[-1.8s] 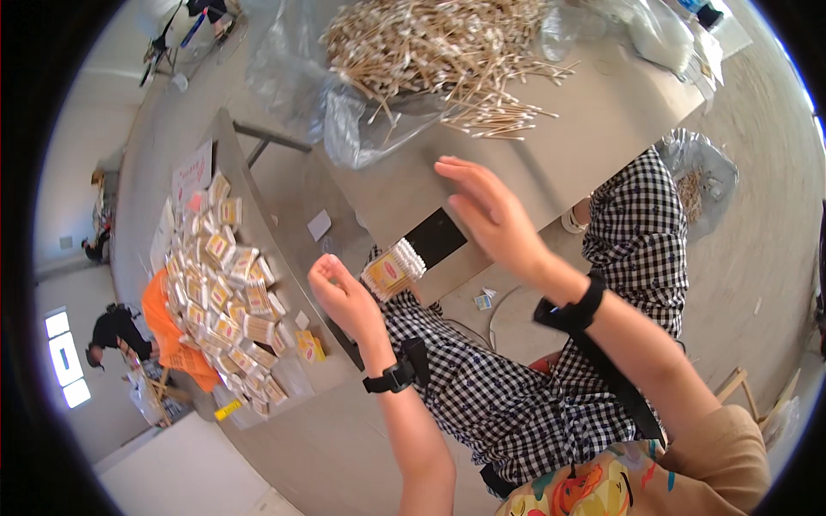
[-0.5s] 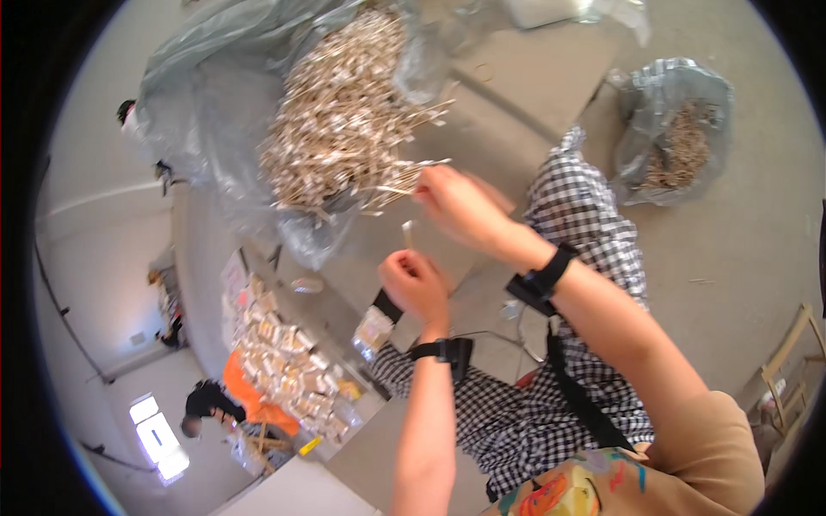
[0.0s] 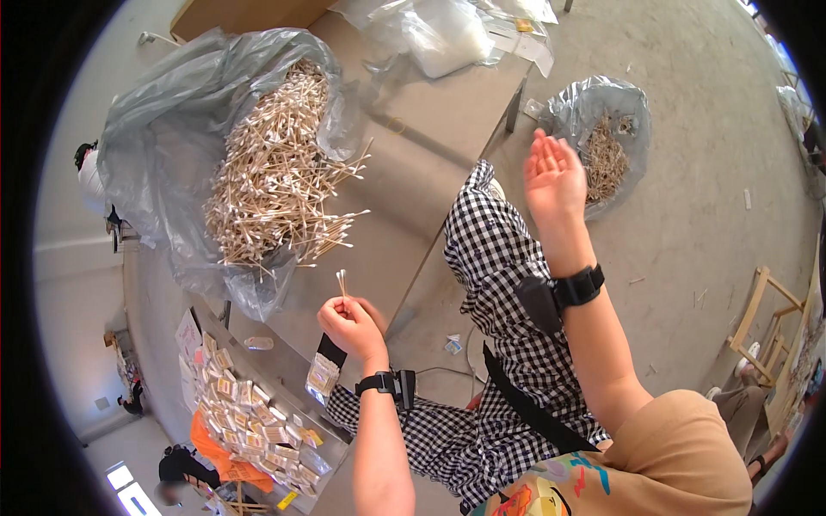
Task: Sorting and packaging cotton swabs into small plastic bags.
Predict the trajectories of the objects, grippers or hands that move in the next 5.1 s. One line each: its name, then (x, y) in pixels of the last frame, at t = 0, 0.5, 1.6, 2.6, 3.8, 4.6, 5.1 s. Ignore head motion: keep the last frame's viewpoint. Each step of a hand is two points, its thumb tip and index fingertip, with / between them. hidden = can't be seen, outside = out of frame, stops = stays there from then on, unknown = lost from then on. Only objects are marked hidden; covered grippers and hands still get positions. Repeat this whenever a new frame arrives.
bunch of cotton swabs: (329, 235) (328, 233) (352, 294) (371, 285) (349, 268) (357, 277) (351, 293)
pair of cotton swabs: (342, 286) (367, 275) (325, 284) hidden hidden hidden hidden
left hand: (346, 300)/(343, 304) (365, 294)/(361, 293) (329, 295)/(317, 294) (416, 295)/(353, 290) (390, 273)/(330, 269) (388, 281)/(334, 266) (305, 329)/(300, 305)
right hand: (563, 140)/(549, 137) (345, 239)/(338, 221) (376, 286)/(365, 281) (381, 241)/(374, 237) (371, 234)/(369, 235) (362, 237)/(357, 232) (356, 239)/(354, 230)

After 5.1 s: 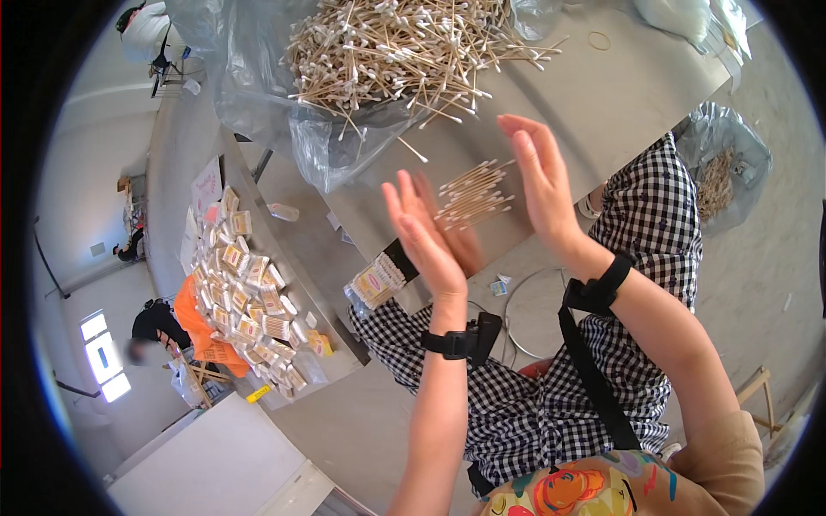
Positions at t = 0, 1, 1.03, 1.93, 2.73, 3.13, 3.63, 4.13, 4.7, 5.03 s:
bunch of cotton swabs: (472, 195) (485, 194) stops
left hand: (394, 219)/(384, 184) (511, 207)/(437, 171) (521, 212)/(450, 171) (521, 211)/(457, 170) stops
right hand: (518, 133)/(505, 121) (532, 112)/(502, 100) (536, 107)/(505, 95) (530, 190)/(522, 196) (530, 187)/(523, 191) (532, 188)/(523, 193) (529, 181)/(520, 187) (525, 177)/(516, 181) (525, 174)/(512, 177) (522, 168)/(506, 169)

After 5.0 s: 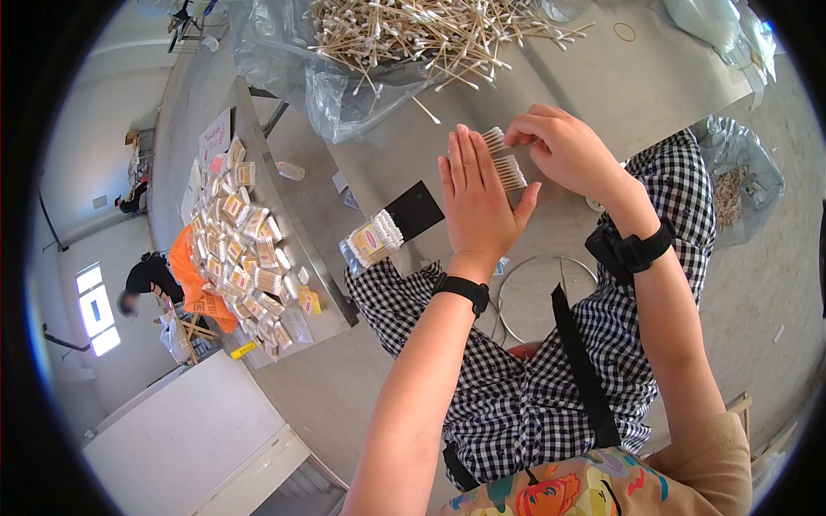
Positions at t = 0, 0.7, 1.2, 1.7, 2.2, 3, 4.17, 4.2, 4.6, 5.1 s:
labelled plastic packet of cotton swabs: (372, 240) (372, 240) (372, 240) (372, 240) (372, 240) (372, 240) (372, 240) (372, 240) (403, 217) (405, 219)
bunch of cotton swabs: (498, 163) (498, 162) (506, 159) (511, 160) (498, 174) (442, 192) (436, 198) (437, 199) (424, 204) (412, 212)
small cluster of cotton swabs: hidden (491, 137) (494, 129) (487, 100) stops
left hand: (535, 185)/(473, 134) (534, 185)/(473, 134) (538, 180)/(475, 131) (536, 171)/(474, 125) (402, 190)/(393, 158) (391, 197)/(392, 167) (376, 195)/(372, 174) (373, 198)/(364, 178) (361, 203)/(381, 220) (363, 203)/(382, 219)
right hand: (535, 142)/(519, 141) (531, 141)/(513, 137) (500, 118)/(499, 116) (519, 98)/(518, 94) (496, 132)/(480, 98) (437, 166)/(417, 132) (430, 175)/(409, 144) (431, 173)/(411, 143) (420, 176)/(396, 150) (407, 186)/(386, 160)

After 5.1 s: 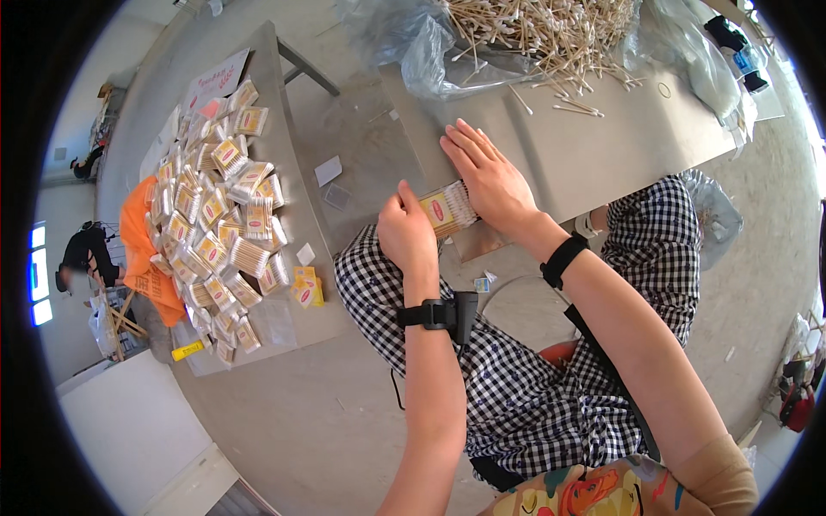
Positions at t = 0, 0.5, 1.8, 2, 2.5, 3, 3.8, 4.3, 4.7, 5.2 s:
labelled plastic packet of cotton swabs: (445, 209) (444, 210) (403, 222) (365, 241) (541, 208) (541, 187) (541, 199) (537, 198) (567, 175) (570, 172)
left hand: (402, 182)/(410, 207) (428, 197)/(410, 196) (426, 204)/(418, 192) (382, 220)/(374, 209) (543, 212)/(528, 192) (548, 184)/(545, 173) (539, 191)/(540, 184) (525, 187)/(530, 177) (540, 198)/(536, 180) (545, 198)/(529, 191)
right hand: (464, 172)/(448, 139) (466, 143)/(445, 131) (613, 241)/(556, 229) (604, 261)/(548, 248) (585, 200)/(542, 178) (568, 176)/(540, 169) (557, 187)/(536, 180) (557, 187)/(537, 179) (564, 215)/(561, 172) (558, 202)/(568, 164)

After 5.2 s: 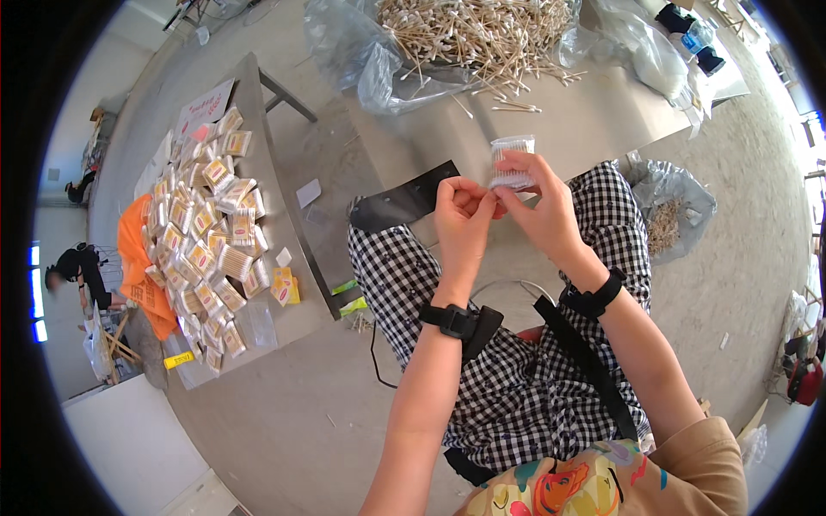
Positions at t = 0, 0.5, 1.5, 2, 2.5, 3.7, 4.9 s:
labelled plastic packet of cotton swabs: (512, 164) (509, 167) (497, 188) (502, 181) (491, 181) (491, 179) (502, 177)
left hand: (492, 190)/(476, 185) (495, 195)/(477, 191) (479, 200)/(469, 186) (496, 185)/(493, 170) (498, 181)/(495, 173) (488, 180)/(482, 173) (492, 176)/(492, 165)
right hand: (501, 191)/(506, 155) (502, 190)/(507, 160) (510, 188)/(499, 168) (511, 185)/(495, 169) (507, 176)/(503, 173) (505, 172)/(506, 169) (514, 170)/(506, 164)

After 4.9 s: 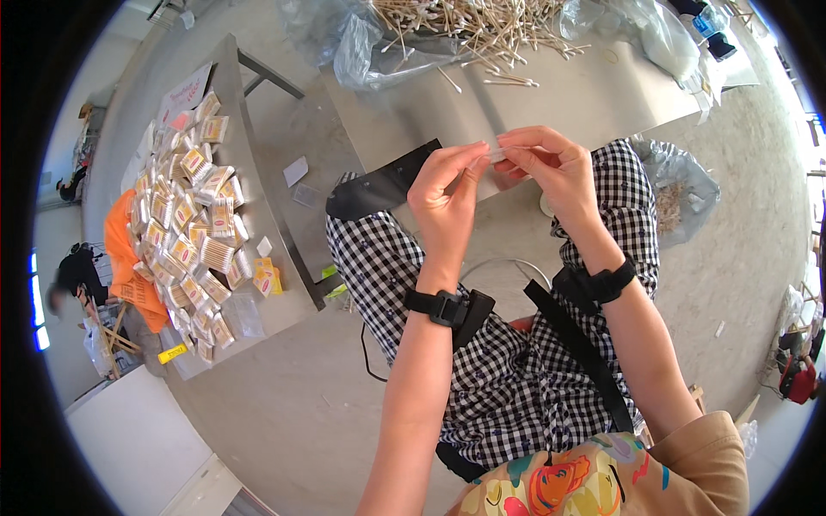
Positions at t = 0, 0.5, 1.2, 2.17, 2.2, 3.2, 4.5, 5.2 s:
labelled plastic packet of cotton swabs: (494, 157) (492, 169) (503, 322) (318, 241) (287, 238) hidden hidden hidden
small empty clear plastic bag: hidden hidden (240, 326) (240, 326) (240, 326) (255, 303) (464, 298) (500, 292)
small empty clear plastic bag: hidden hidden hidden hidden hidden hidden (647, 93) (676, 78)
left hand: (483, 156)/(483, 144) (480, 164)/(481, 159) (503, 321)/(499, 325) (294, 269)/(301, 265) (259, 268)/(267, 264) (258, 309)/(255, 319) (444, 313)/(440, 312) (503, 338)/(508, 322)
right hand: (508, 150)/(500, 143) (515, 155)/(506, 151) (529, 311)/(532, 310) (513, 249)/(500, 227) (520, 248)/(506, 226) (523, 256)/(510, 241) (625, 118)/(631, 113) (520, 349)/(513, 332)

